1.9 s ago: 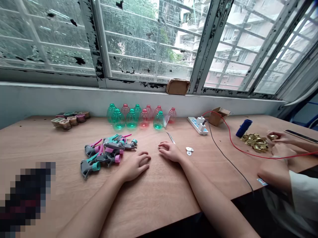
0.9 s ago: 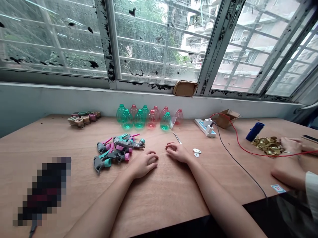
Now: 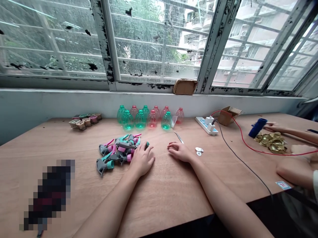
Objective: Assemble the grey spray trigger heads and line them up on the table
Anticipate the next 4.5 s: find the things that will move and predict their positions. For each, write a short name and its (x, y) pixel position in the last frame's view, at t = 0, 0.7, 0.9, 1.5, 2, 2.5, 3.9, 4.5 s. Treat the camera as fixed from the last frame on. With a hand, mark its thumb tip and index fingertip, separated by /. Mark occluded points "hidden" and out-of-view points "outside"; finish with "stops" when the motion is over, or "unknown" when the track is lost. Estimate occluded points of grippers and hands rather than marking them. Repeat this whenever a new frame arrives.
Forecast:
grey spray head with teal trigger and collar: (146, 146) (154, 155) stops
small white washer: hidden hidden hidden hidden hidden (199, 140) (157, 156) hidden
left hand: (153, 156)/(154, 147) (151, 160)/(159, 150) (155, 160)/(161, 153) (155, 162)/(161, 156) stops
right hand: (170, 150)/(167, 149) (170, 151)/(167, 149) (170, 150)/(167, 149) (195, 138)/(193, 139) (201, 154)/(198, 150) (195, 141)/(197, 140) (157, 157)/(156, 158) (156, 157)/(156, 158)

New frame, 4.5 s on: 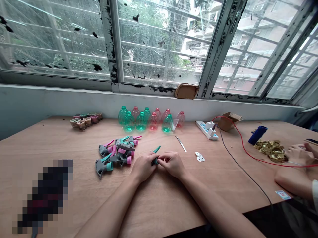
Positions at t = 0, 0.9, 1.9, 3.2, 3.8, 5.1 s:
grey spray head with teal trigger and collar: (156, 159) (155, 159) (156, 160) (156, 158) (167, 144) (172, 141)
left hand: (155, 164)/(162, 160) (156, 164)/(162, 159) (158, 165)/(162, 160) (155, 164)/(160, 154) (158, 165)/(163, 157) (146, 143)/(150, 140)
right hand: (158, 160)/(157, 161) (159, 160)/(158, 162) (162, 165)/(159, 165) (159, 166)/(156, 155) (170, 150)/(168, 143) (171, 149)/(171, 140)

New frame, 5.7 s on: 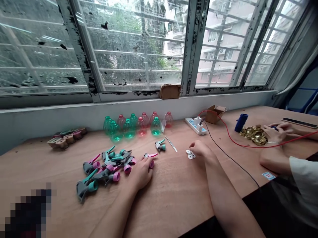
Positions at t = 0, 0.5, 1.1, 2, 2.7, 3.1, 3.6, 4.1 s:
small white washer: hidden hidden (185, 153) (188, 152) (154, 162) (153, 164) (152, 165) hidden
right hand: (191, 151)/(189, 150) (187, 154)/(186, 153) (185, 153)/(185, 152) (188, 151)/(188, 149) (155, 161)/(156, 159) (153, 162)/(154, 162) (154, 164)/(152, 165) (153, 165)/(152, 166)

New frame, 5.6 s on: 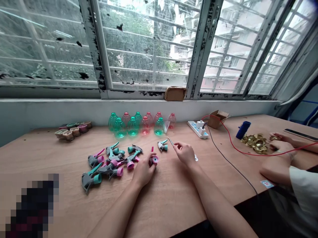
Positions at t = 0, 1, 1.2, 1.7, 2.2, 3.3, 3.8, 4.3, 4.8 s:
grey spray head with pink trigger and collar: (154, 159) (158, 147) stops
grey spray head with teal trigger and collar: (134, 149) (138, 149) (138, 151) (137, 150) (154, 157) (158, 164) stops
small white washer: hidden hidden hidden (176, 150) (170, 149) (157, 160) (158, 160) hidden hidden
left hand: (154, 163)/(157, 154) (134, 154)/(140, 151) (133, 153)/(140, 150) (134, 150)/(139, 147) (152, 157)/(155, 154) (159, 165)/(159, 156) (159, 165)/(159, 155) (156, 164)/(158, 155) (154, 165)/(160, 158)
right hand: (174, 146)/(174, 147) (189, 155)/(188, 153) (189, 156)/(188, 154) (178, 153)/(175, 151) (170, 151)/(169, 150) (158, 160)/(158, 159) (159, 158)/(160, 158) (158, 160)/(156, 160) (158, 163)/(155, 163)

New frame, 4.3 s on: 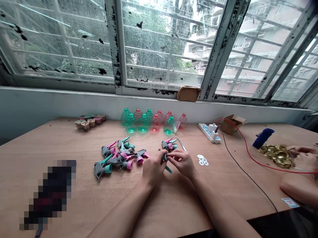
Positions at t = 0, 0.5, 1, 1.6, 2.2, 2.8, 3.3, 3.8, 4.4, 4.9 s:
grey spray head with teal trigger and collar: (165, 159) (166, 160) (165, 160) (165, 161) (163, 154) (158, 140) (159, 147) stops
grey spray head with pink trigger and collar: (140, 157) (140, 157) (140, 157) (140, 157) (140, 157) (140, 157) (140, 157) (150, 157) (158, 169) (163, 170)
small white washer: hidden hidden hidden hidden hidden hidden hidden hidden (197, 154) (172, 153)
left hand: (165, 160)/(168, 152) (163, 161)/(169, 155) (163, 161)/(168, 154) (164, 161)/(169, 154) (164, 156)/(165, 148) (160, 141)/(163, 136) (152, 139)/(156, 135) (151, 161)/(157, 161) (154, 170)/(164, 170) (164, 176)/(168, 174)
right hand: (168, 157)/(166, 157) (167, 160)/(165, 160) (167, 160)/(164, 160) (167, 158)/(166, 159) (172, 154)/(170, 151) (189, 142)/(189, 145) (199, 148)/(198, 150) (199, 156)/(199, 154) (197, 155)/(195, 153) (172, 157)/(171, 153)

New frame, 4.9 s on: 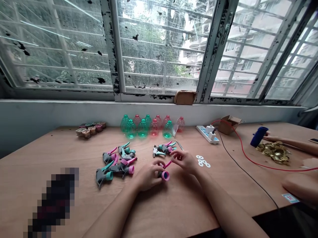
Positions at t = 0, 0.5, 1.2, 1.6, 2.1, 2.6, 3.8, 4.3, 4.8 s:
grey spray head with pink trigger and collar: (163, 173) (161, 168) (160, 168) (160, 168) (161, 169) (160, 169) (159, 166) (160, 165) (154, 159)
small white washer: (171, 157) (164, 168) (163, 169) (163, 169) (163, 169) (163, 169) (162, 166) (162, 165) (156, 159)
left hand: (164, 179)/(168, 177) (164, 173)/(164, 170) (165, 173)/(166, 170) (165, 173)/(165, 171) (164, 174)/(165, 171) (163, 174)/(164, 172) (162, 169)/(164, 167) (162, 169)/(164, 166) (157, 163)/(158, 159)
right hand: (171, 160)/(171, 156) (166, 168)/(168, 167) (164, 170)/(163, 168) (165, 169)/(163, 166) (164, 169)/(162, 167) (164, 170)/(162, 169) (165, 165)/(164, 164) (166, 169)/(164, 167) (165, 169)/(162, 163)

